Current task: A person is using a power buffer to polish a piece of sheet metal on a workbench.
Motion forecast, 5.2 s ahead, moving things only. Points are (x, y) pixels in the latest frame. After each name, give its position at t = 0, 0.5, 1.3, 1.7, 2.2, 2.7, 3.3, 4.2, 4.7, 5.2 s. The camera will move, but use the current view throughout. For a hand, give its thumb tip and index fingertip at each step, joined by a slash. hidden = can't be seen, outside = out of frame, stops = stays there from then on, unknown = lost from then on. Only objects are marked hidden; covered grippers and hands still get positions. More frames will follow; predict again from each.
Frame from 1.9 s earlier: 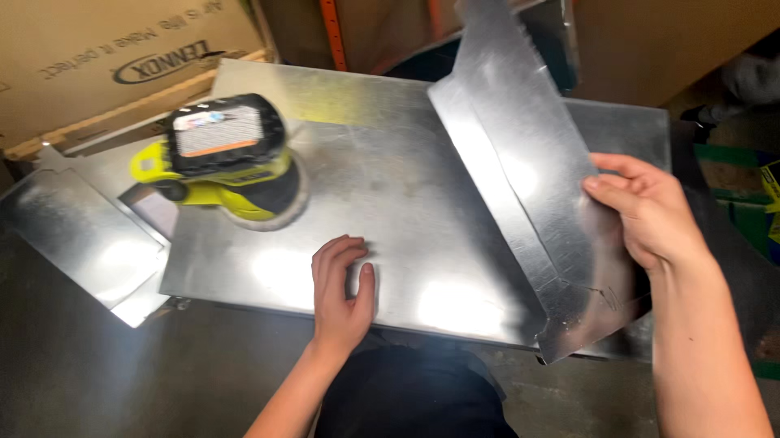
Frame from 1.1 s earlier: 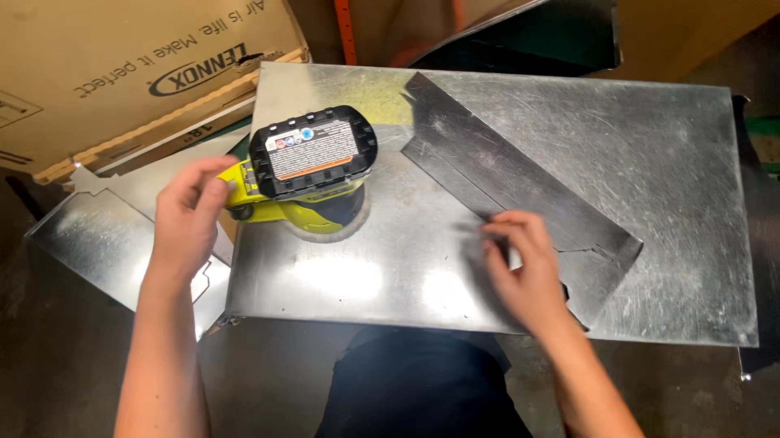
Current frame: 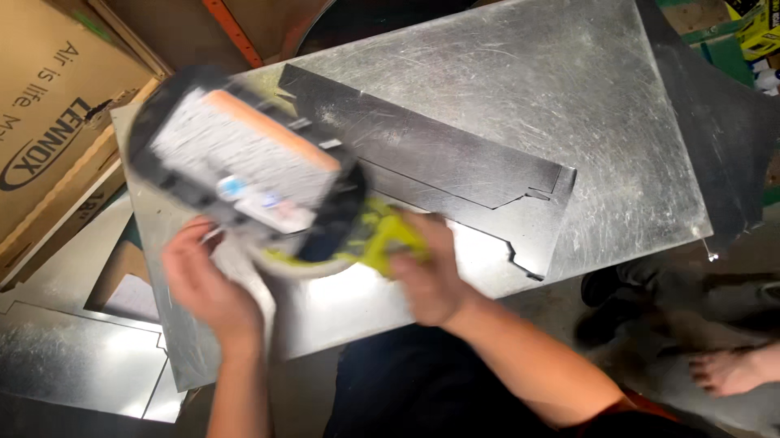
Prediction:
yellow-green Ryobi power buffer: (274, 195) (698, 135) (599, 150) (601, 148) (612, 155) (574, 125) (523, 134) (473, 98) (450, 84) (404, 77)
long notched sheet metal piece: (427, 170) (419, 154) (402, 147) (400, 146) (400, 145) (401, 146) (400, 145) (401, 137) (397, 140) (407, 147)
left hand: (191, 245)/(210, 232) (462, 208)/(457, 148) (335, 173)/(332, 147) (334, 172)/(331, 146) (333, 171)/(331, 146) (335, 171)/(333, 145) (336, 172)/(335, 146) (319, 165)/(307, 136) (319, 170)/(283, 138) (302, 173)/(264, 141)
right hand: (394, 257)/(380, 249) outside/(750, 235) (671, 218)/(619, 210) (656, 222)/(622, 208) (652, 223)/(613, 217) (576, 172)/(587, 184) (535, 189)/(541, 190) (480, 156)/(490, 153) (450, 138)/(463, 147) (406, 127)/(421, 133)

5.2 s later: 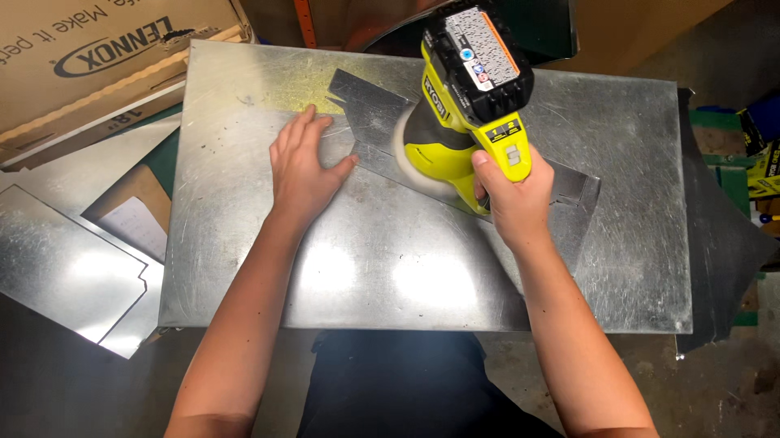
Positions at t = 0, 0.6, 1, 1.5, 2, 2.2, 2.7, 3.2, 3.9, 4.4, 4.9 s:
yellow-green Ryobi power buffer: (459, 109) (423, 83) (378, 63) (393, 71) (449, 107) (460, 113) (479, 125) (512, 125) (561, 144) (571, 156) (583, 157)
left hand: (355, 161)/(331, 121) (355, 159)/(299, 101) (353, 158)/(298, 102) (353, 158)/(293, 98) (356, 159)/(321, 104) (354, 158)/(324, 106) (389, 160)/(391, 150) (390, 157)/(397, 138) stops
right hand: (474, 152)/(484, 162) (438, 122)/(449, 131) (393, 101)/(409, 108) (411, 112)/(425, 122) (464, 151)/(474, 155) (477, 162)/(486, 165) (491, 170)/(500, 173) (522, 171)/(529, 176) (569, 192)/(572, 201) (580, 201)/(582, 210) (591, 204)/(594, 214)

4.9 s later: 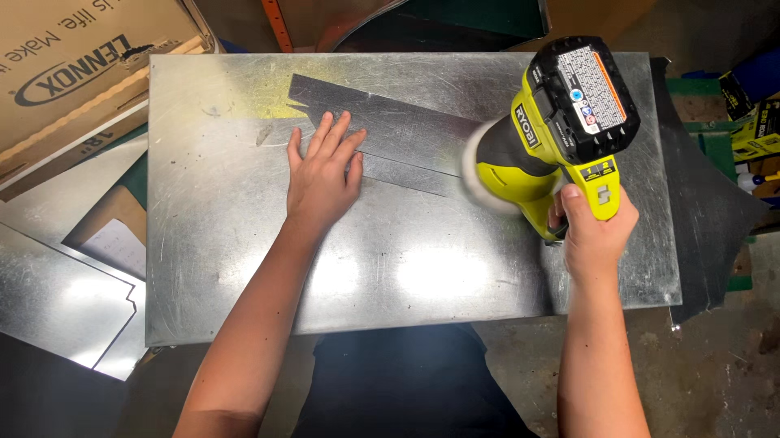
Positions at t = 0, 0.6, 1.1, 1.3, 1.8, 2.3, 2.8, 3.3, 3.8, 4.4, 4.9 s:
yellow-green Ryobi power buffer: (553, 136) (591, 134) (615, 155) (621, 170) (618, 160) (570, 136) (506, 127) (455, 115) (412, 102) (332, 85) (338, 86)
left hand: (360, 155)/(365, 135) (357, 154)/(363, 134) (356, 155)/(363, 134) (356, 154)/(362, 134) (356, 154)/(363, 135) (358, 155)/(363, 135) (350, 168)/(344, 151) (314, 168)/(290, 139) (335, 184)/(275, 137) (334, 187)/(265, 130) (334, 187)/(267, 131)
right hand: (565, 184)/(570, 194) (602, 182)/(607, 192) (632, 206)/(635, 215) (639, 219)/(642, 229) (637, 212)/(639, 223) (584, 182)/(587, 192) (520, 170)/(527, 186) (476, 158)/(485, 164) (434, 143)/(443, 147) (361, 124)/(373, 130) (365, 126)/(377, 132)

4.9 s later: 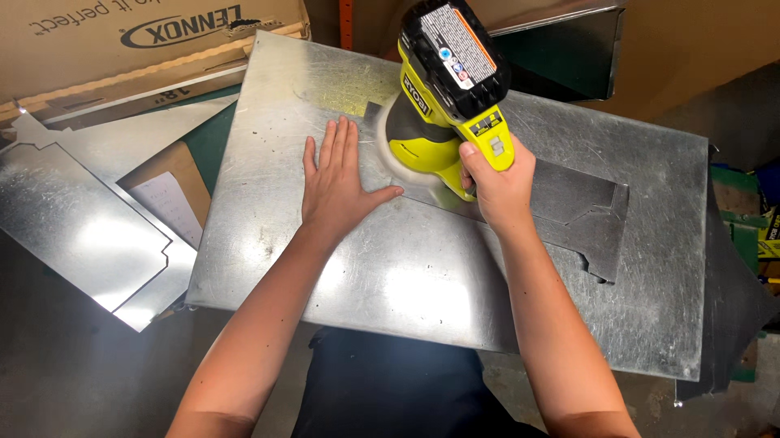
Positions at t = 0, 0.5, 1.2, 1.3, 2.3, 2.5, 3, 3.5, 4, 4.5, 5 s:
yellow-green Ryobi power buffer: (444, 102) (478, 137) (513, 152) (516, 152) (550, 159) (562, 159) (597, 166) (604, 183) (571, 167) (540, 150) (511, 153)
left hand: (405, 193)/(354, 126) (406, 193)/(362, 130) (423, 188)/(426, 152) (427, 189)/(424, 157) (429, 188)/(425, 157) (429, 189)/(424, 158) (429, 188)/(424, 157) (431, 189)/(424, 157) (430, 190)/(424, 158) (429, 188)/(423, 157) (403, 179)/(412, 151)
right hand: (459, 144)/(466, 152) (493, 182)/(498, 186) (524, 199)/(528, 202) (526, 198)/(531, 205) (562, 200)/(564, 213) (572, 200)/(574, 214) (607, 207)/(605, 220) (612, 225)/(610, 240) (576, 209)/(581, 222) (541, 196)/(549, 204) (519, 202)/(525, 206)

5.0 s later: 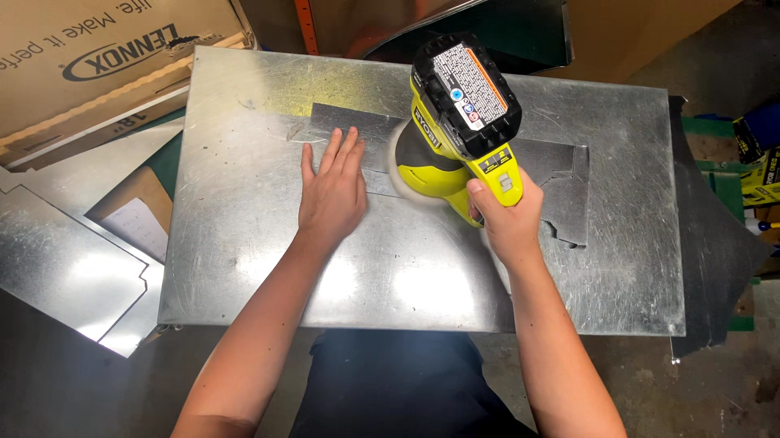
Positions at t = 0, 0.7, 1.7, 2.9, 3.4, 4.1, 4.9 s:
yellow-green Ryobi power buffer: (455, 133) (468, 149) (538, 135) (625, 144) (642, 175) (585, 139) (509, 137)
left hand: (356, 173)/(362, 144) (358, 172)/(364, 145) (360, 171)/(365, 145) (360, 171)/(366, 145) (358, 172)/(366, 144) (364, 171)/(366, 145) (321, 160)/(324, 138)
right hand: (469, 180)/(477, 183) (485, 198)/(493, 197) (549, 178)/(555, 192) (641, 186)/(646, 200) (661, 219)/(661, 226) (595, 176)/(600, 196) (518, 175)/(523, 191)

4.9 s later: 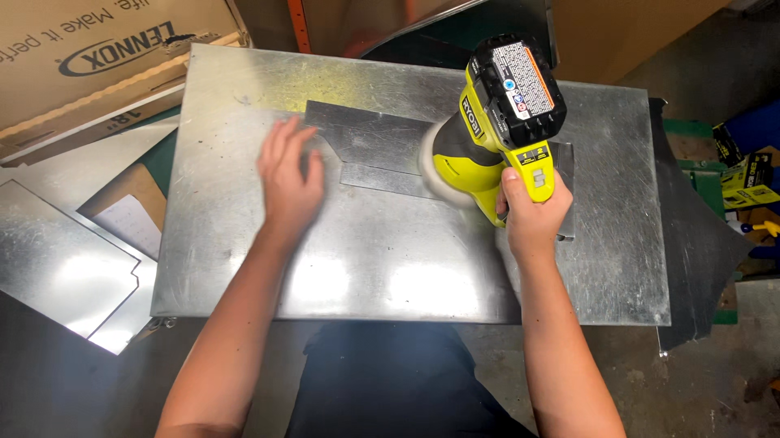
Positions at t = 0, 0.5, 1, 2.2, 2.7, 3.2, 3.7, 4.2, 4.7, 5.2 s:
yellow-green Ryobi power buffer: (497, 130) (459, 128) (408, 99) (360, 96) (402, 108) (427, 125) (455, 134) (469, 141) (514, 143) (562, 135)
left hand: (315, 153)/(318, 133) (259, 158)/(249, 135) (254, 157)/(246, 135) (254, 157)/(245, 134) (255, 158)/(246, 134) (256, 156)/(248, 134) (256, 157)/(247, 135) (359, 174)/(351, 148) stops
right hand: (506, 167)/(511, 183) (476, 166)/(479, 176) (427, 137)/(434, 149) (380, 138)/(390, 143) (416, 152)/(425, 161) (440, 169)/(447, 176) (467, 176)/(473, 187) (484, 183)/(492, 195) (523, 181)/(526, 201) (571, 170)/(569, 188)

